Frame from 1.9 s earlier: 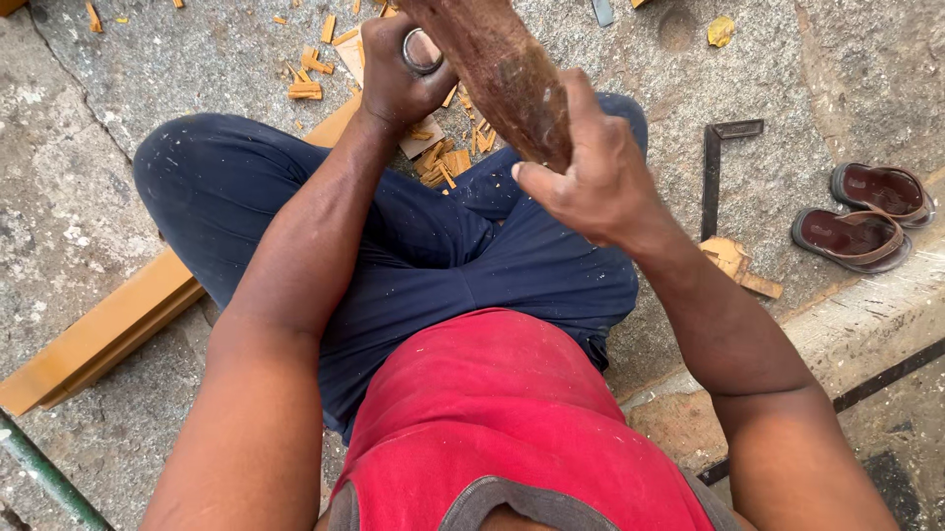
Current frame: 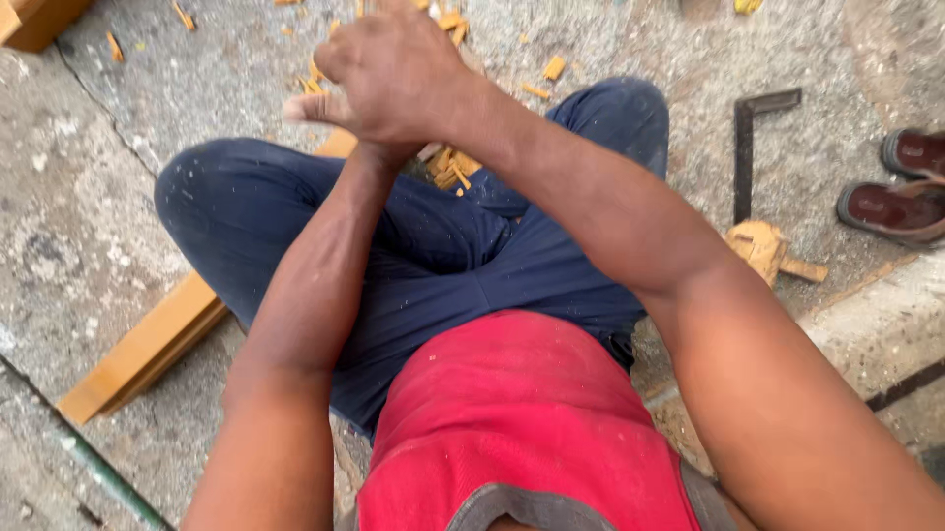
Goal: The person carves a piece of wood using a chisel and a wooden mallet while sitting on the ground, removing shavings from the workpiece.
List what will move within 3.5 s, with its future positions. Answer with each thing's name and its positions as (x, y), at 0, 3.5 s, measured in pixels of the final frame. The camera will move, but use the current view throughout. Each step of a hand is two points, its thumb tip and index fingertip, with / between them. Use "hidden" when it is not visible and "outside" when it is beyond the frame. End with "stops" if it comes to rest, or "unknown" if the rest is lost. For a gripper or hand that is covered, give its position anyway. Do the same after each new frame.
right hand: (279, 116)/(335, 72) (297, 87)/(347, 49)

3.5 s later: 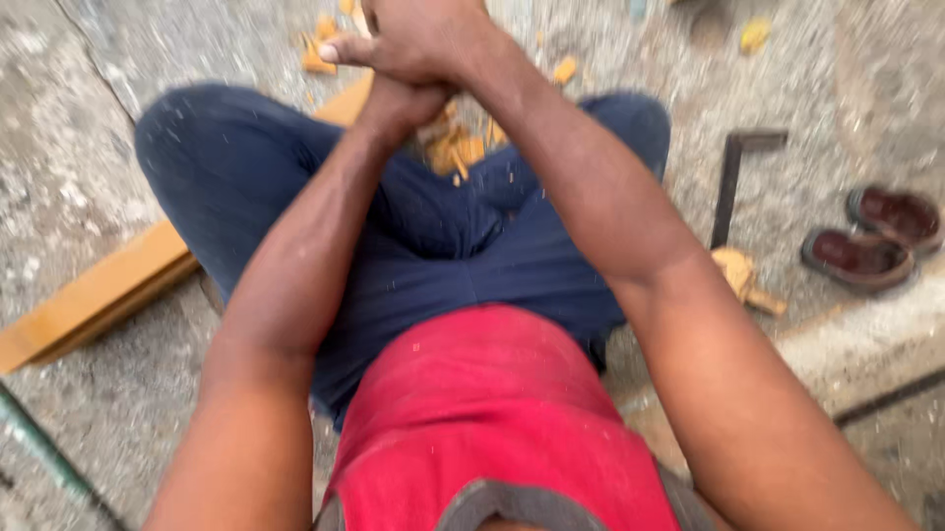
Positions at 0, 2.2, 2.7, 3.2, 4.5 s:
left hand: (463, 73)/(459, 44) (475, 67)/(471, 55) (482, 67)/(486, 43) (488, 59)/(486, 32) (430, 33)/(418, 23)

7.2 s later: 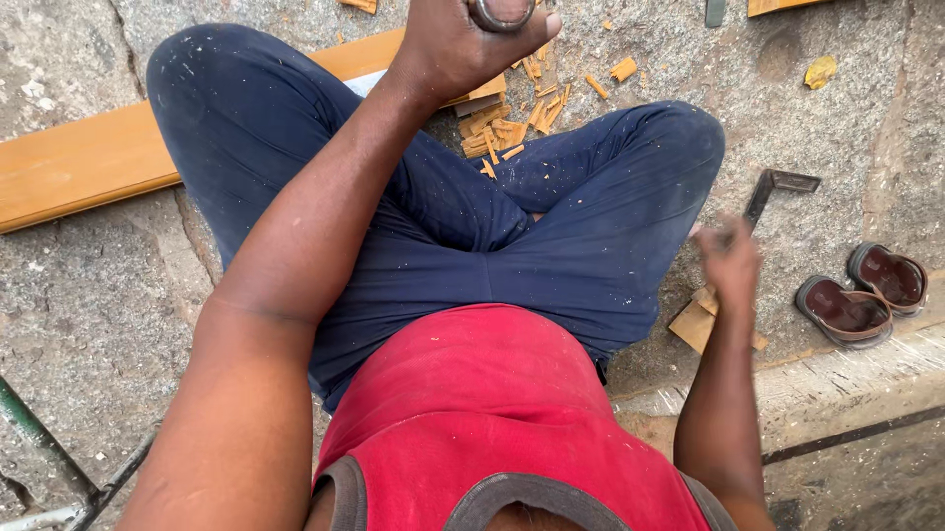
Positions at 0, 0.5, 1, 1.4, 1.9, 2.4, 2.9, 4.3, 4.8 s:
wooden mallet: hidden hidden outside (556, 58) outside outside hidden (674, 108) (723, 139)
chisel with metal-ringed handle: hidden (487, 11) outside outside (490, 11) (510, 0) outside (504, 21) (494, 13)
right hand: (703, 238)/(723, 222) (656, 264)/(647, 253) (881, 289)/(902, 274) (633, 182)/(636, 95) (904, 247)/outside outside (789, 189)/(835, 105) (654, 228)/(671, 179) (687, 226)/(688, 206)

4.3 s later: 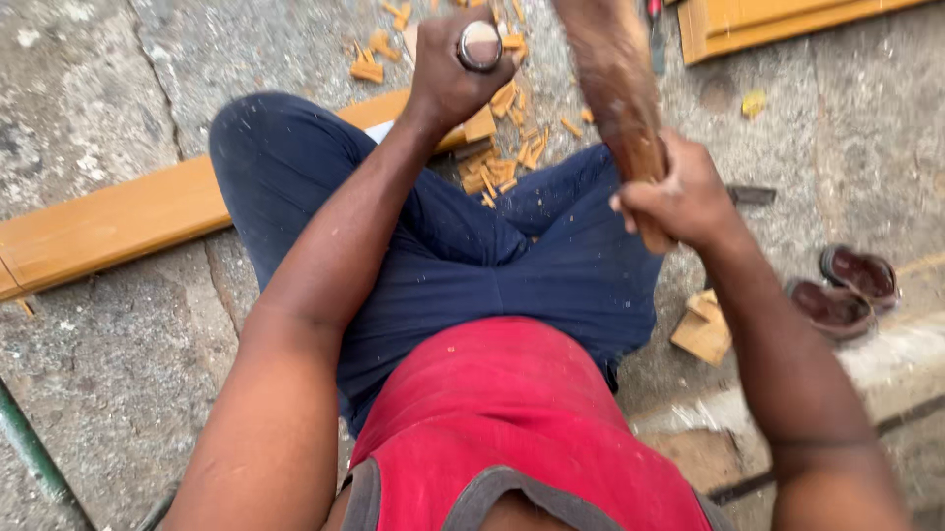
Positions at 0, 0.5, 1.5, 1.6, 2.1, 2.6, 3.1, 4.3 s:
wooden mallet: (620, 100) (663, 140) (659, 134) (671, 136) (551, 93) (526, 100) (564, 120) (604, 142)
chisel with metal-ringed handle: (478, 47) (474, 33) (477, 43) (481, 44) (475, 72) (479, 67) (483, 62) (470, 47)
left hand: (513, 53)/(482, 49) (530, 45)/(501, 51) (522, 71)/(496, 43) (527, 72)/(503, 43) (520, 88)/(501, 39) (521, 84)/(500, 67) (520, 76)/(506, 53) (510, 67)/(484, 55)
right hand: (622, 199)/(629, 160) (648, 215)/(646, 200) (640, 209)/(638, 192) (648, 205)/(649, 184) (612, 206)/(615, 161) (593, 211)/(599, 153) (590, 215)/(575, 175) (606, 208)/(597, 196)

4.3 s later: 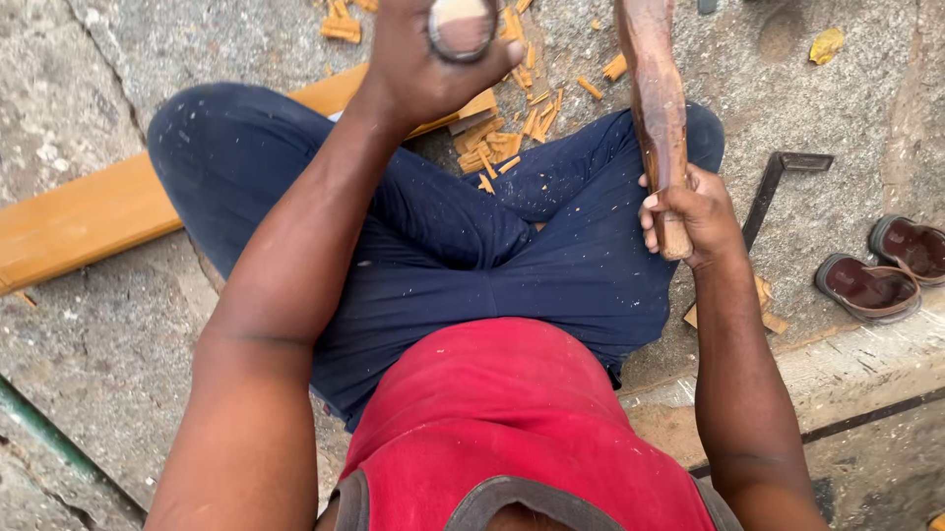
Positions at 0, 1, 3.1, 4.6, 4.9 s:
wooden mallet: (660, 111) (671, 98) (687, 147) (712, 166) (743, 173)
left hand: (518, 51)/(482, 37) (508, 31)/(479, 12) unknown
right hand: (655, 200)/(646, 180) (652, 201)/(651, 170) (655, 231)/(642, 198) (669, 220)/(669, 196) (697, 216)/(697, 185)

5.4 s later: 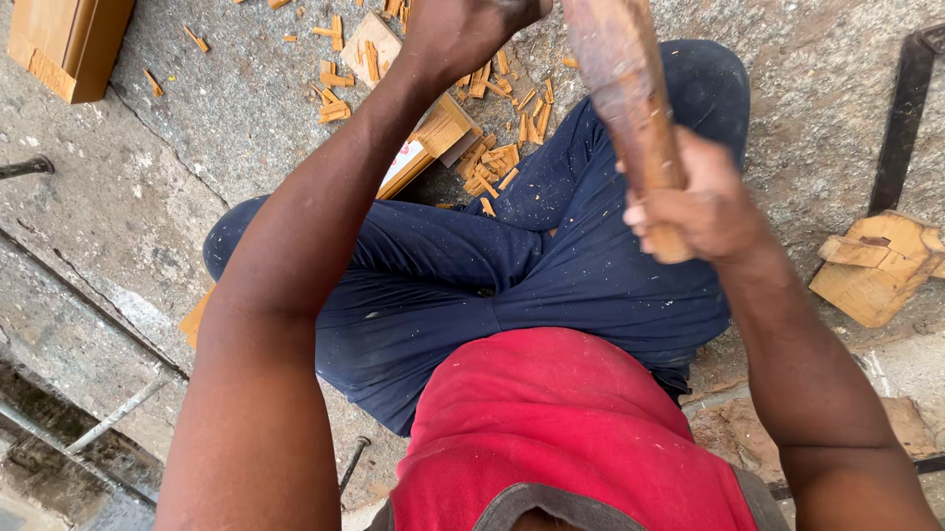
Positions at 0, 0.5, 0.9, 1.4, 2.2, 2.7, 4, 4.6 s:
wooden mallet: (632, 96) (643, 97) (752, 100) (714, 102) outside outside (281, 108) (253, 181)
chisel with metal-ringed handle: hidden hidden (531, 4) (458, 70) (322, 196) (312, 186) (334, 197) (350, 176)
right hand: (642, 201)/(634, 157) (645, 190)/(637, 152) (681, 180)/(685, 132) (690, 195)/(675, 159) (740, 111)/(708, 99) (751, 107)/(719, 93) (398, 161)/(392, 99) (423, 227)/(430, 148)

